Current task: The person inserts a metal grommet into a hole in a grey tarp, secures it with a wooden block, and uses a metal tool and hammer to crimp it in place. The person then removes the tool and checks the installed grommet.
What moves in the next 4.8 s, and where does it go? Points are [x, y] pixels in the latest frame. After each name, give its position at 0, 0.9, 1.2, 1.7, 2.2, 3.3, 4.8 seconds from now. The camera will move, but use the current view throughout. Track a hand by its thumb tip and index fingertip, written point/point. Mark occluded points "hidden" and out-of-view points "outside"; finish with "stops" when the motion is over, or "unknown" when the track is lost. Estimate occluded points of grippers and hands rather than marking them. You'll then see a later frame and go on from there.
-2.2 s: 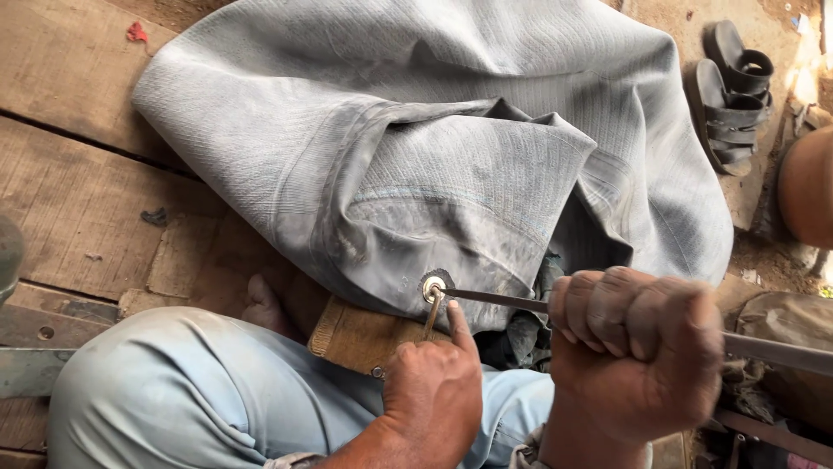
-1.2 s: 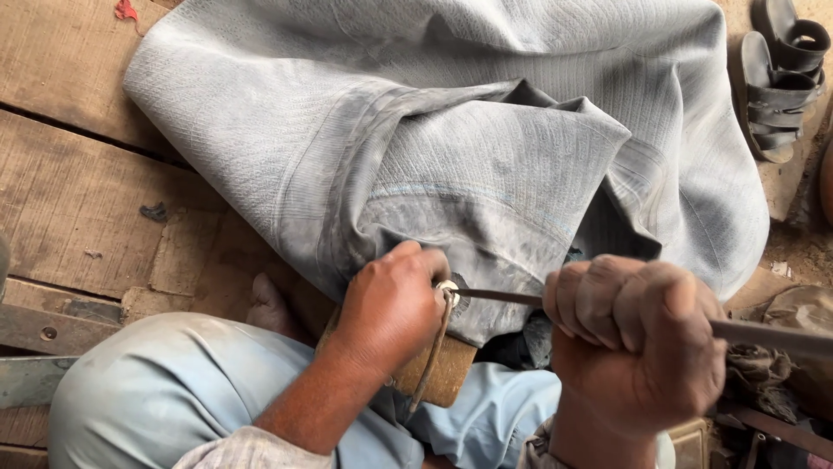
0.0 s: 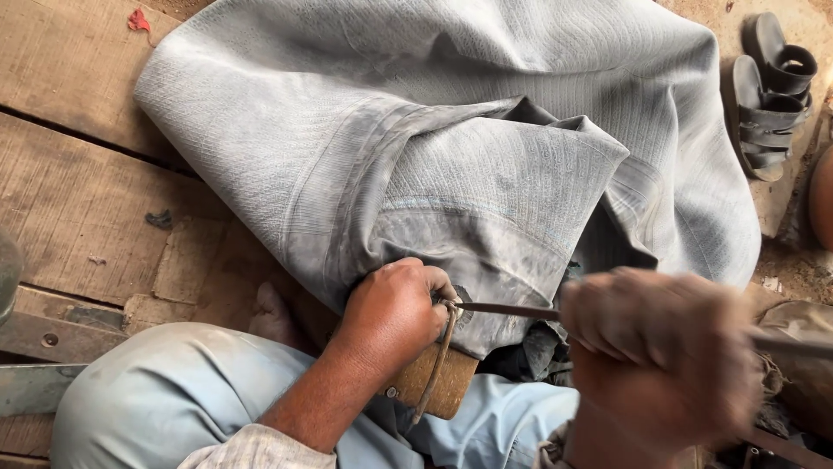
metal rod with looped end: [638, 326] [643, 369] [635, 366] [638, 373] [643, 407] [681, 427] [609, 446]
left hand: [447, 313]/[446, 304] [438, 300]/[441, 280] [447, 299]/[456, 291] [444, 289]/[457, 288] [441, 307]/[459, 299] [434, 297]/[436, 269] [441, 305]/[449, 281]
right hand: [734, 316]/[677, 362] [732, 386]/[674, 419] [771, 375]/[682, 410] [760, 367]/[676, 417] [699, 393]/[641, 421] [790, 455]/outside [524, 448]/[550, 440]

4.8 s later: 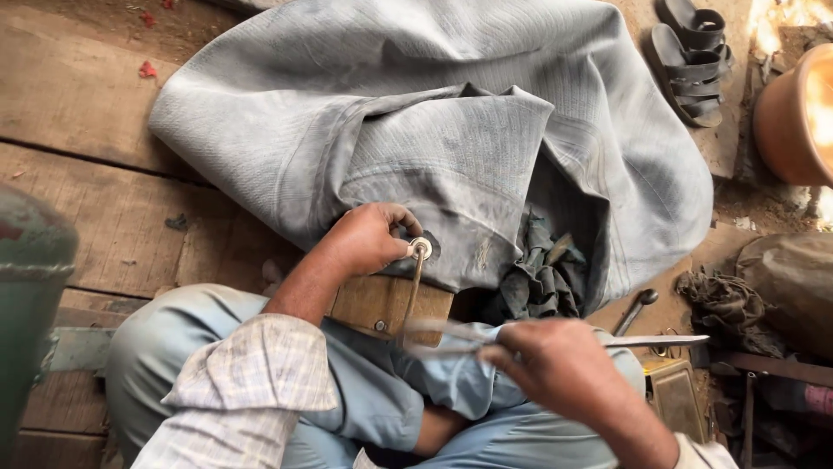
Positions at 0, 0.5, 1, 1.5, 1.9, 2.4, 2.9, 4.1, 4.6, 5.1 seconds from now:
metal rod with looped end: [553, 343] [554, 298] [507, 269] [504, 264] [505, 262] [491, 252] [483, 246] [479, 261] [473, 263] [472, 267]
left hand: [409, 255]/[416, 237] [411, 254]/[415, 238] [415, 250]/[412, 238] [415, 254]/[420, 237] [409, 250]/[413, 237] [412, 246]/[416, 219] [409, 258]/[412, 225] [399, 263]/[400, 242] [415, 210]/[399, 185] [413, 204]/[387, 152]
right hand: [484, 354]/[508, 349] [481, 298]/[512, 308] [480, 262]/[496, 280] [458, 276]/[478, 250] [450, 275]/[471, 248] [439, 267]/[446, 236] [451, 265]/[450, 238] [427, 277]/[421, 243] [422, 277]/[417, 245] [487, 286]/[502, 263]

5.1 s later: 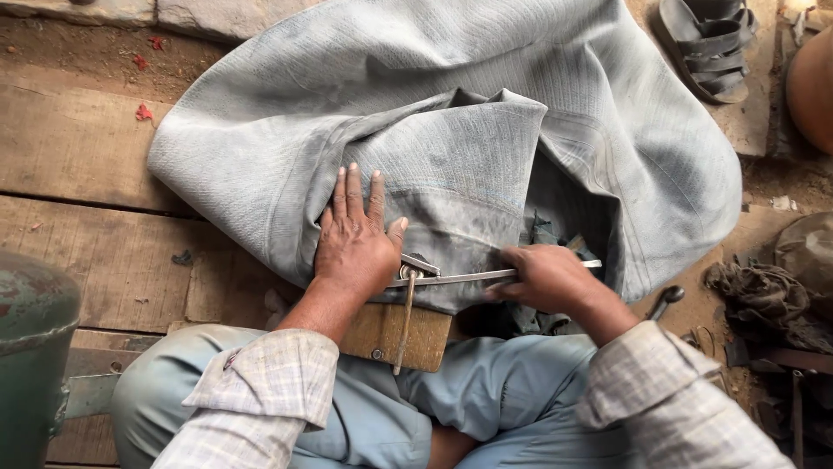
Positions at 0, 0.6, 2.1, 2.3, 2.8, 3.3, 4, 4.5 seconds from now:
metal rod with looped end: [469, 276] [472, 287] [460, 280] [432, 277] [469, 278] [477, 285] [471, 281] [468, 282]
dark iron bar with knob end: [657, 310] [657, 310] [657, 310] [657, 310] [647, 309] outside [576, 254] [555, 256]
left hand: [401, 220]/[371, 171] [406, 219]/[358, 163] [398, 221]/[356, 170] [390, 219]/[349, 171] [403, 218]/[357, 173] stops
right hand: [486, 293]/[503, 268] [508, 295]/[519, 294] [590, 296]/[600, 247] [698, 313]/[699, 311] [615, 324]/[632, 314] outside/[830, 308] [554, 247]/[571, 264] [536, 257]/[553, 268]

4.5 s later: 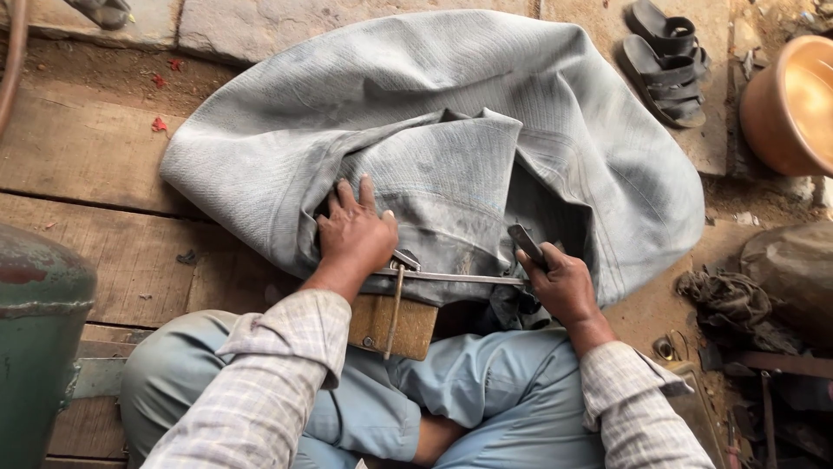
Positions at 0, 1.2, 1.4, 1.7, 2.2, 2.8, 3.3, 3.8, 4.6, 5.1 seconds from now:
dark iron bar with knob end: [535, 253] [612, 231] [489, 240] [428, 226] [435, 239] [426, 219] [424, 226] [401, 221] [408, 233] [364, 220]
left hand: [390, 211]/[360, 175] [399, 209]/[357, 173] [398, 209]/[358, 173] [398, 209]/[362, 169] [399, 209]/[362, 169] [395, 210]/[361, 173] [394, 208]/[360, 170] [396, 204]/[362, 170] [460, 330]/[425, 257] [457, 336]/[424, 259]
right hand: [519, 256]/[535, 267] [592, 202]/[588, 215] [603, 228]/[579, 280] [453, 219]/[457, 254] [482, 223]/[472, 236] [435, 200]/[451, 237] [446, 207]/[455, 242] [478, 222]/[451, 228] [502, 229]/[478, 232] [495, 201]/[472, 214]

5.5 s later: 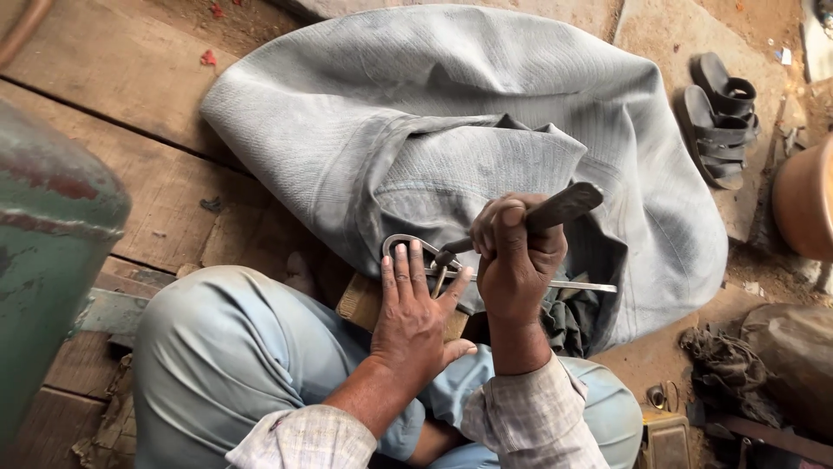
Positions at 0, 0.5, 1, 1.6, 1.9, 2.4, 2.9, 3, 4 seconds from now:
metal rod with looped end: [476, 276] [489, 277] [496, 278] [490, 271] [500, 271] [496, 267] stops
dark iron bar with knob end: [521, 224] [626, 249] [619, 249] [542, 213] [598, 237] [549, 214] [527, 202] [552, 211] [562, 213]
left hand: [478, 351]/[466, 264] [479, 347]/[471, 265] [482, 347]/[474, 264] [485, 344]/[475, 259] [482, 341]/[476, 258] [484, 324]/[475, 254] [481, 326]/[472, 254] [481, 330]/[473, 255] [474, 335]/[476, 255]
right hand: [510, 212]/[500, 214] [586, 234]/[564, 256] [581, 225]/[565, 247] [511, 188]/[516, 226] [544, 198]/[540, 233] [558, 194]/[551, 232] [511, 178]/[510, 218] [529, 176]/[530, 220] [538, 185]/[532, 224]

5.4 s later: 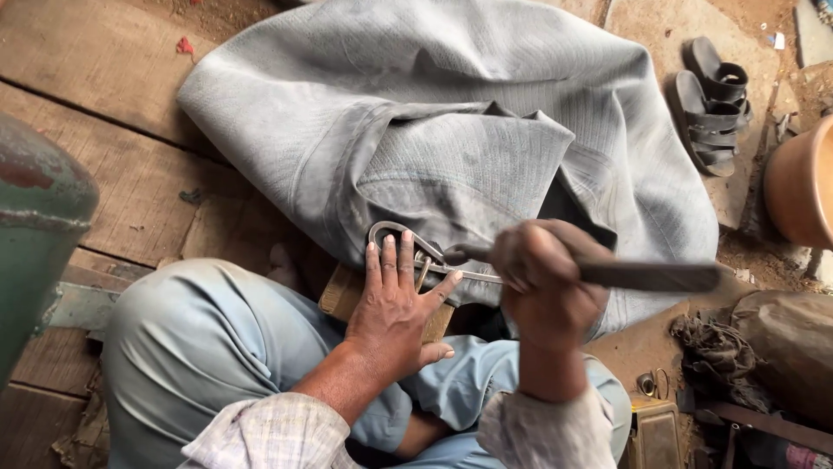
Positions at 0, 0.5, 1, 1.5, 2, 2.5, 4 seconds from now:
metal rod with looped end: [475, 276] [479, 277] [473, 277] [475, 276] [473, 271] [468, 271] [455, 198]
dark iron bar with knob end: [566, 270] [570, 277] [547, 246] [571, 235] [550, 230] [539, 243] [468, 218]
left hand: [453, 355]/[458, 269] [453, 354]/[458, 273] [458, 347]/[458, 268] [458, 348]/[460, 266] [456, 342]/[459, 260] [449, 341]/[454, 261] [433, 314]/[428, 274]
right hand: [545, 241]/[532, 268] [527, 244]/[524, 277] [533, 220]/[528, 254] [552, 209]/[544, 249] [525, 199]/[516, 233] [513, 235]/[514, 243] [447, 219]/[456, 203]

